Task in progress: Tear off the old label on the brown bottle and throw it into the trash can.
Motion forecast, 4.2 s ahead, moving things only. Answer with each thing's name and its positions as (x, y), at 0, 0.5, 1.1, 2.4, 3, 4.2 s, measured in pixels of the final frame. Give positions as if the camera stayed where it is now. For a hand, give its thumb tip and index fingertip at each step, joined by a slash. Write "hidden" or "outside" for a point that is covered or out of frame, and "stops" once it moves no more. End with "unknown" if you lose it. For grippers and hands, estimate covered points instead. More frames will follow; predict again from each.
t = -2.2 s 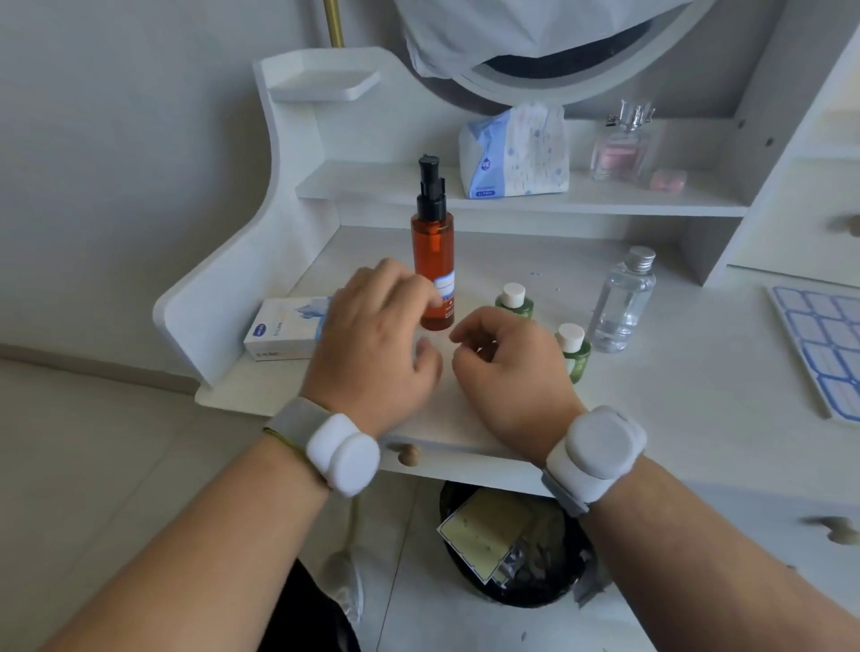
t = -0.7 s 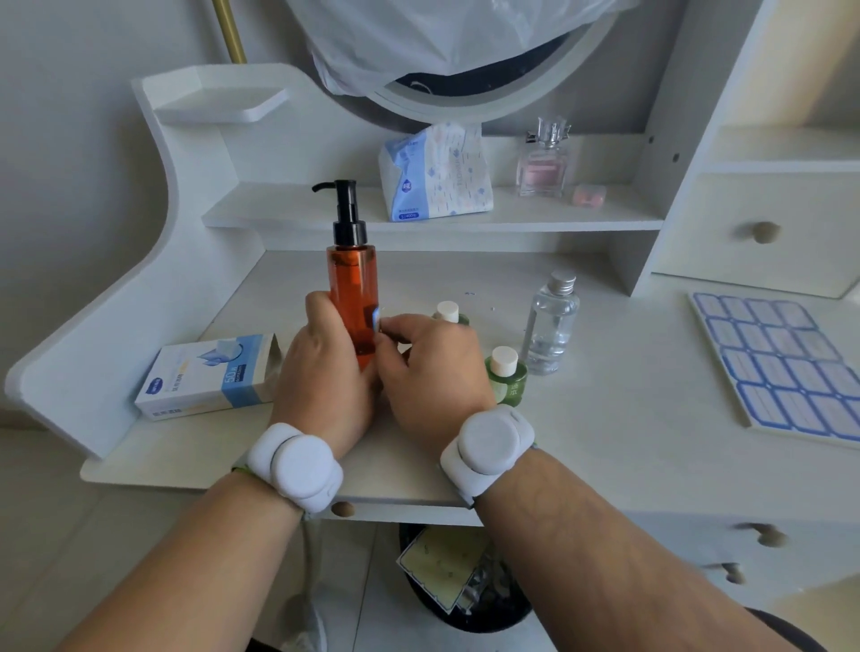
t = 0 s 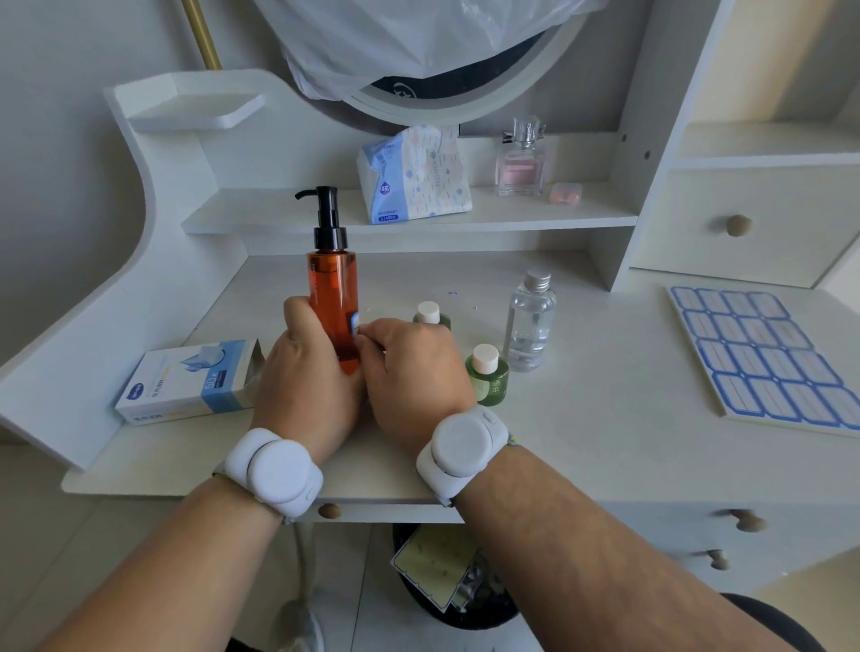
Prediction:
left hand: (370, 336)/(324, 314) (370, 340)/(324, 314) (368, 338)/(325, 319) (373, 339)/(331, 319) (369, 340)/(333, 316) (380, 340)/(343, 312)
right hand: (365, 331)/(362, 346) (362, 331)/(367, 355) (364, 330)/(369, 352) (366, 324)/(375, 359) (368, 330)/(370, 339) (363, 326)/(375, 345)

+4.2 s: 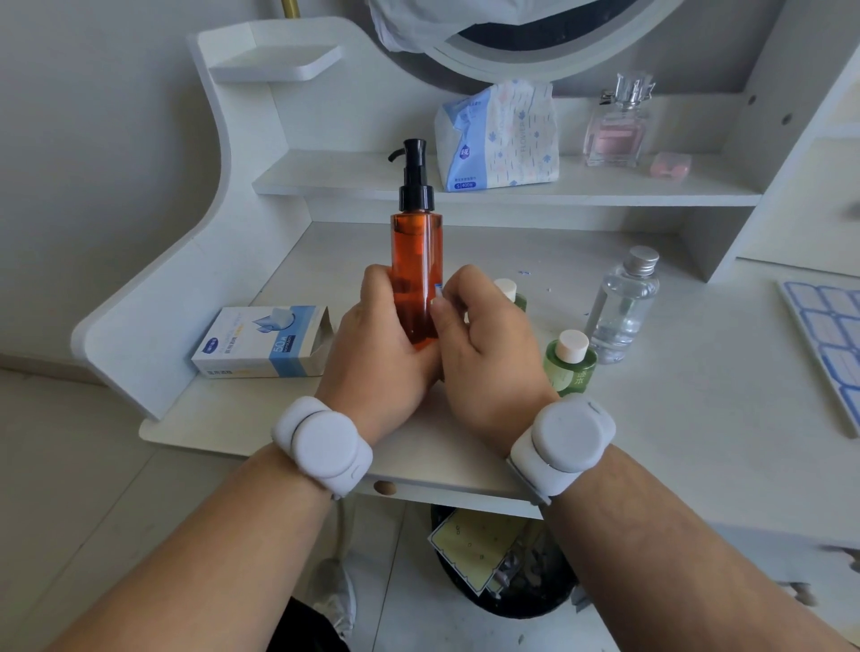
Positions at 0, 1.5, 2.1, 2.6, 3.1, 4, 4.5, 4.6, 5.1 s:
brown pump bottle: (417, 250) (414, 250) (413, 248) (407, 246) (400, 246) (387, 246) (452, 275) (450, 274) (472, 275)
blue-bordered old label: (438, 290) (454, 283) (459, 281) (460, 278) (459, 276) (461, 301) (451, 570) (455, 591) hidden
left hand: (453, 315)/(414, 283) (449, 306)/(446, 265) (437, 306)/(440, 277) (433, 300)/(436, 282) (424, 296)/(428, 292) (433, 298)/(413, 275) (475, 340)/(450, 306) (474, 342)/(451, 305) (481, 341)/(462, 305)
right hand: (437, 299)/(449, 321) (469, 278)/(467, 310) (478, 280)/(474, 307) (482, 280)/(475, 301) (489, 277)/(482, 296) (466, 306)/(462, 290) (461, 559)/(444, 548) (471, 591)/(454, 584) (543, 547)/(546, 564)

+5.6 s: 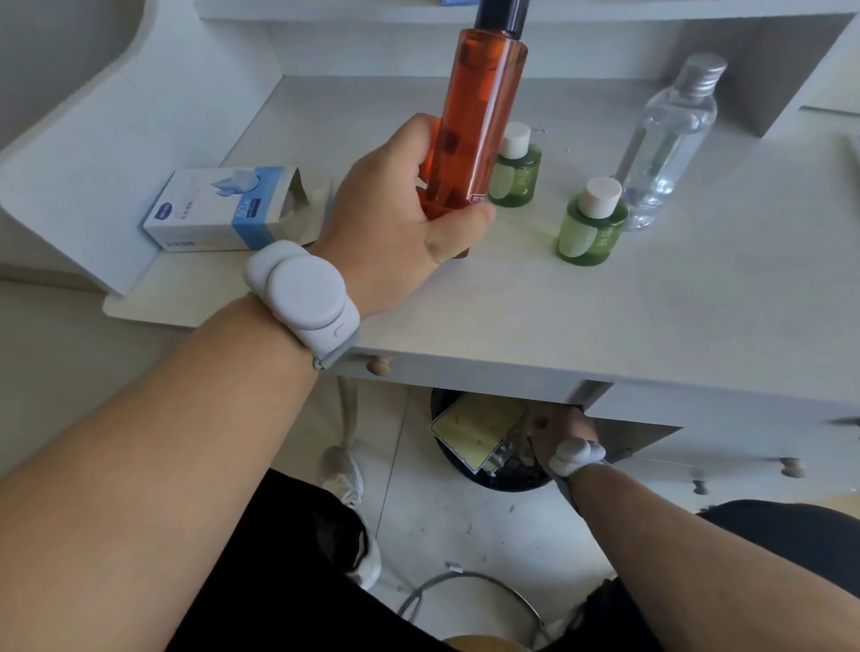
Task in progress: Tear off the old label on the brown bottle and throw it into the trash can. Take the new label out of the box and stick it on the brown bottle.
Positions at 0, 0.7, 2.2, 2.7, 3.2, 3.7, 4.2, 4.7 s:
brown pump bottle: (476, 114) (463, 96) (473, 113) stops
white and blue cardboard box: (223, 208) (223, 208) (254, 188) (241, 177) (250, 175) (256, 179) (251, 181) (264, 200)
left hand: (486, 193)/(463, 149) (500, 197)/(456, 145) (300, 229)/(239, 129) (288, 209)/(203, 117) (284, 214)/(218, 127) (292, 218)/(221, 124) (301, 219)/(217, 118) (301, 224)/(289, 132)
right hand: (540, 426)/(537, 430) (448, 456)/(437, 463) (310, 193)/(310, 204) (300, 168)/(266, 171) (290, 164)/(259, 176) (308, 168)/(297, 184) (312, 154)/(320, 174) (323, 131)/(340, 173)

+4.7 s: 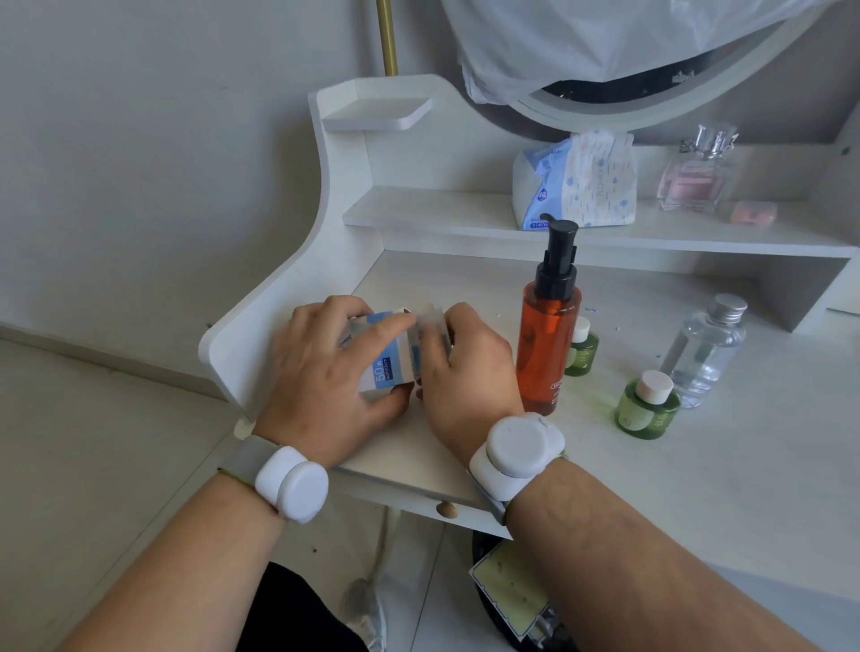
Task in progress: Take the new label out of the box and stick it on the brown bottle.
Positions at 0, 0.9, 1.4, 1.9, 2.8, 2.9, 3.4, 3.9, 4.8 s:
white and blue cardboard box: (374, 356) (371, 354) (361, 353) (364, 356) (338, 367) stops
small blue and white sachet: (418, 343) (416, 364) (419, 362) (428, 365) (530, 396) (543, 414) (611, 502) (654, 489) (627, 461)
left hand: (402, 380)/(406, 315) (393, 385)/(388, 388) (398, 386)/(389, 394) (405, 388)/(395, 393) (502, 381)/(514, 365) (523, 386)/(542, 379) (627, 462)/(639, 471) (642, 440)/(648, 447) (671, 478)/(672, 437)
right hand: (432, 318)/(441, 347) (445, 349)/(446, 360) (445, 348)/(448, 366) (457, 335)/(457, 361) (546, 397)/(529, 421) (563, 415)/(550, 442) (638, 473)/(672, 520) (709, 473)/(717, 517) (696, 463)/(697, 486)

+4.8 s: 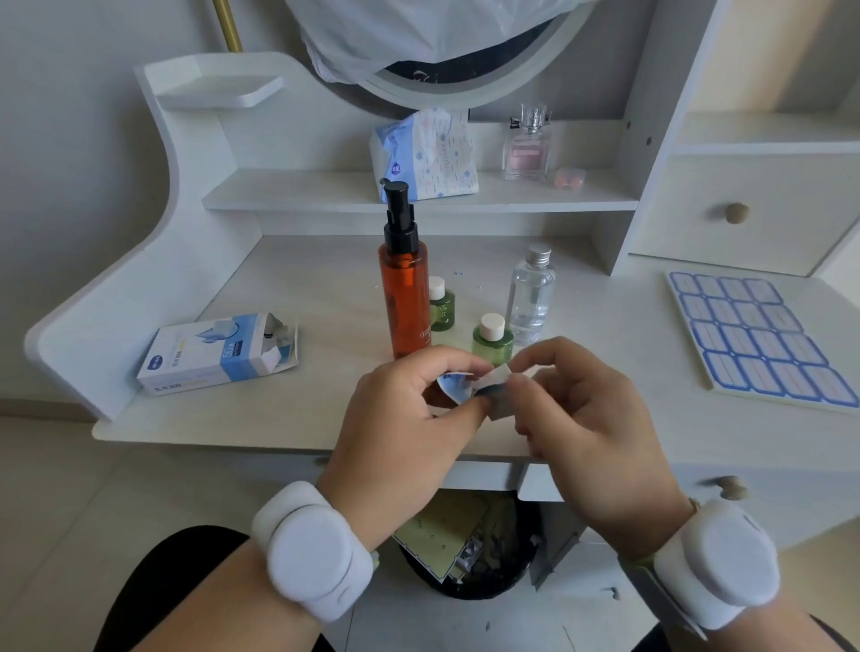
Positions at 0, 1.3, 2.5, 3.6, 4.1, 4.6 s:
brown pump bottle: (404, 278) (404, 278) (404, 278) (404, 278) (382, 301) (376, 299)
small blue and white sachet: (461, 387) (458, 531) hidden hidden hidden hidden
small white square sheet: (497, 390) (472, 378) (479, 361) (461, 383) (386, 364) (384, 351)
left hand: (493, 393)/(492, 361) (462, 543)/(450, 527) (473, 365)/(456, 347) (427, 293)/(419, 274) (379, 278)/(398, 282) (368, 286)/(388, 284)
right hand: (505, 376)/(504, 393) (484, 362)/(482, 383) (491, 343)/(497, 390) (456, 389)/(476, 410) (387, 350)/(409, 374) (354, 345)/(387, 333)

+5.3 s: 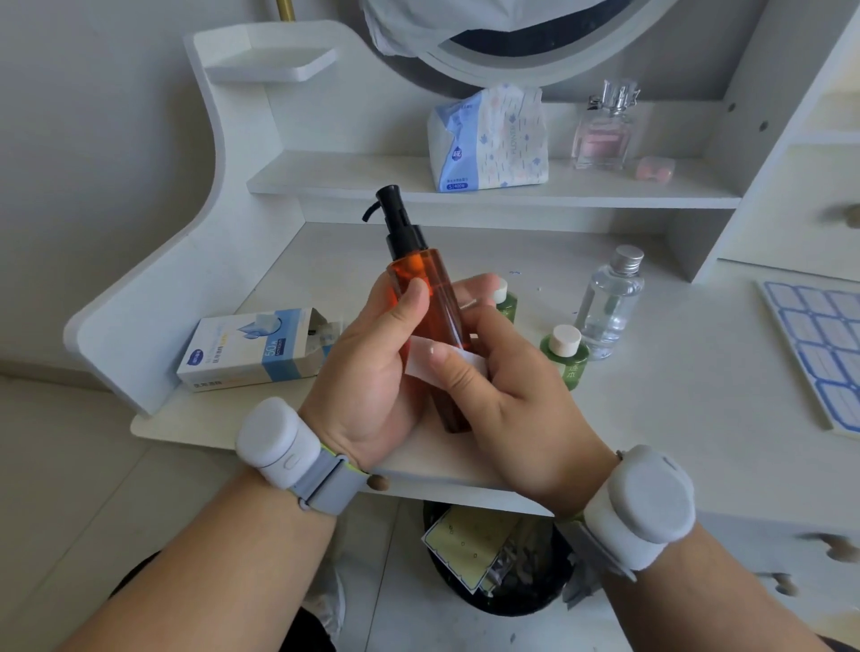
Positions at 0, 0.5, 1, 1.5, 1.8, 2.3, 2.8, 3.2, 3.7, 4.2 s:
brown pump bottle: (430, 309) (426, 318) (437, 305) (425, 307) (437, 311) (410, 324) (424, 335) (427, 331) (424, 335) (414, 339)
small white square sheet: (438, 362) (442, 377) (452, 375) (454, 346) (439, 358) (422, 400) (428, 359) (430, 364) (445, 400) (458, 389)
left hand: (419, 279)/(450, 273) (433, 271)/(450, 276) (398, 275)/(442, 265) (401, 274)/(435, 271) (410, 289)/(443, 270) (394, 286)/(446, 271) (406, 271)/(449, 272) (384, 274)/(448, 272) (423, 267)/(432, 284) (422, 283)/(411, 293)
right hand: (434, 345)/(429, 331) (427, 358)/(433, 346) (432, 360)/(421, 360) (455, 329)/(456, 365) (437, 342)/(431, 354) (410, 390)/(418, 365) (434, 344)/(429, 364) (439, 348)/(448, 370) (400, 408)/(416, 374) (426, 399)/(421, 376)

